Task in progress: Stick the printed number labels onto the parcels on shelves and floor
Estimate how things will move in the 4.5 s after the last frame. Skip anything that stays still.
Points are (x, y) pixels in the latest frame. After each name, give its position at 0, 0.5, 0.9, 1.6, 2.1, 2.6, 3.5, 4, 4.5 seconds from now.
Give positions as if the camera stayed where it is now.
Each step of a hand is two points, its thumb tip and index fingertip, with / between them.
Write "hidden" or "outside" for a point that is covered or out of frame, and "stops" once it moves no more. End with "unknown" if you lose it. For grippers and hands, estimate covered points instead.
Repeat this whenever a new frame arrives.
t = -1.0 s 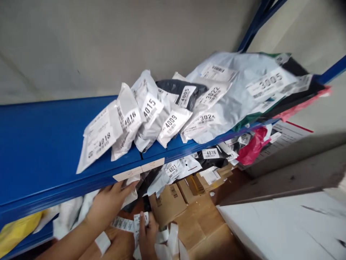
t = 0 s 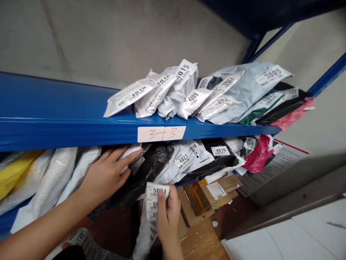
long strip of number labels: (150, 217) (132, 227) (133, 233) (134, 228) (135, 231) (135, 233) (167, 218) (173, 207) (174, 211)
small white mailer bag: (131, 155) (117, 150) (116, 150) (118, 153) (119, 152) (137, 159) (129, 161) stops
large white mailer bag: hidden hidden hidden hidden hidden (81, 204) (94, 205) stops
number label 5001: hidden (146, 175) (147, 177) hidden hidden (156, 176) (162, 170) (160, 162) (165, 156)
number label 5004: hidden (144, 214) (145, 215) (139, 207) (139, 207) (146, 212) (172, 214) (176, 200) hidden
left hand: (126, 165)/(138, 151) (114, 162)/(130, 143) (113, 163)/(130, 142) (113, 162)/(129, 142) (113, 162)/(130, 143) (134, 173)/(149, 159) (162, 172)/(163, 179) (165, 165)/(166, 167) unknown
right hand: (161, 197)/(156, 201) (150, 175)/(147, 172) (151, 177)/(150, 174) (136, 167)/(137, 160) (137, 169)/(138, 162) (156, 177)/(159, 183) (165, 167)/(166, 168) (161, 156)/(163, 158) (165, 153)/(163, 150)

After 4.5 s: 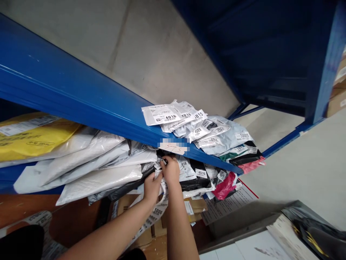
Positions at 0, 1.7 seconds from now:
long strip of number labels: (156, 209) (143, 213)

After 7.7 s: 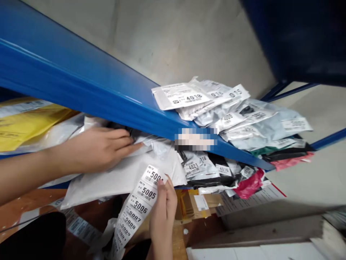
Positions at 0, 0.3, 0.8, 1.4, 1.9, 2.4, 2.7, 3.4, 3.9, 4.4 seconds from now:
long strip of number labels: (135, 213) (133, 217) (150, 217) (145, 223) (124, 226) (137, 214) (139, 210) (105, 239) (89, 220) (105, 209)
pale grey mailer bag: (138, 143) (130, 149) stops
number label 5004: (155, 176) (154, 175) (167, 171) (162, 172) (164, 173) (167, 176) stops
number label 5005: (147, 192) (147, 193) (160, 192) (156, 196) (144, 172) (158, 157) (154, 152) (158, 158) (163, 159) (163, 159)
number label 5006: (139, 207) (139, 208) (155, 213) (148, 221) (133, 196) (156, 175) (157, 167) (129, 186) (107, 159) (118, 153)
number label 5007: (134, 218) (133, 221) (146, 228) (138, 241) (146, 212) (151, 190) (152, 183) (122, 210) (103, 181) (115, 170)
number label 5008: (129, 226) (127, 231) (138, 237) hidden hidden (145, 203) (147, 196) (113, 229) (97, 200) (111, 189)
left hand: (127, 148)/(139, 141) (143, 185)/(147, 166) (162, 168)/(153, 181) (149, 190)/(135, 205) (141, 162)/(141, 173) (156, 153)/(157, 156) (156, 152)/(155, 160) (119, 190)/(100, 214) (97, 158)/(107, 169) (108, 149)/(118, 158)
right hand: (161, 183)/(155, 174) (160, 185)/(158, 176) (168, 171)/(168, 169) (168, 167)/(171, 161) (160, 156)/(156, 163) (158, 155)/(162, 153) (159, 151)/(159, 152) (161, 154)/(162, 151) (120, 147)/(113, 146) (116, 150)/(117, 148)

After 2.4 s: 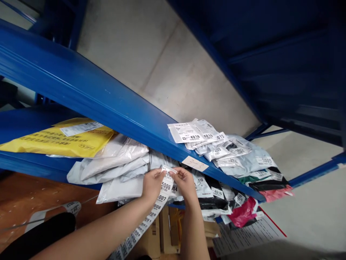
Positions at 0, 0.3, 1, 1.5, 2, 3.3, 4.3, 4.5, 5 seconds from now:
long strip of number labels: (151, 214) (151, 213) (134, 224) (124, 210) (131, 206) (123, 201) (111, 208) stops
number label 5006: (166, 186) (166, 181) (149, 191) (136, 170) (141, 166) hidden hidden hidden hidden
number label 5007: (162, 198) (162, 193) (145, 207) (133, 184) (138, 179) (137, 162) stops
number label 5008: (157, 207) (158, 203) (139, 218) (129, 198) (135, 192) (133, 175) (130, 173) (129, 174) (128, 188)
left hand: (167, 170)/(167, 172) (167, 169)/(165, 175) (144, 192)/(130, 208) (133, 168)/(133, 177) (137, 163)/(139, 170) (135, 159)/(135, 170) (129, 173)/(124, 185) (128, 173)/(120, 186) (120, 189)/(111, 205)
right hand: (169, 172)/(170, 171) (169, 169)/(168, 169) (169, 171)/(170, 169) (145, 162)/(140, 160) (140, 163)/(140, 162) (147, 158)/(140, 157) (138, 159)/(139, 159) (138, 159)/(139, 158) (138, 160)/(142, 152)

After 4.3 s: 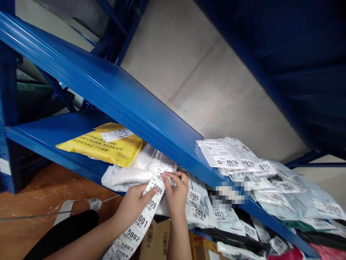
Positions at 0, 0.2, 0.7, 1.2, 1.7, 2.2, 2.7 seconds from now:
long strip of number labels: (139, 224) (139, 224) (142, 225) (132, 203) (126, 204) (124, 211) (106, 203)
number label 5008: (157, 188) (156, 188) (156, 205) (143, 162) (140, 162) (143, 163) (139, 161)
left hand: (157, 189)/(151, 200) (156, 188)/(147, 200) (150, 206)/(140, 221) (142, 164)/(138, 174) (143, 164)/(140, 170) (127, 192)/(113, 209) (115, 168)/(119, 170)
right hand: (165, 174)/(164, 173) (165, 174)/(164, 172) (165, 174)/(169, 167) (145, 161)/(142, 161) (145, 160)/(142, 161) (144, 162)/(142, 159) (124, 172)/(125, 171)

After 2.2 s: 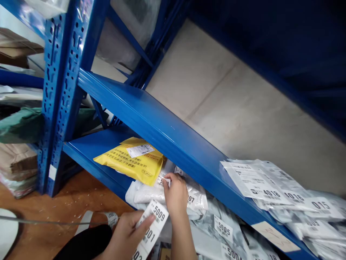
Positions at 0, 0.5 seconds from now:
long strip of number labels: (149, 235) (134, 222)
left hand: (152, 212)/(138, 229) (142, 185)/(143, 186)
right hand: (165, 179)/(163, 176) (150, 191)/(149, 189)

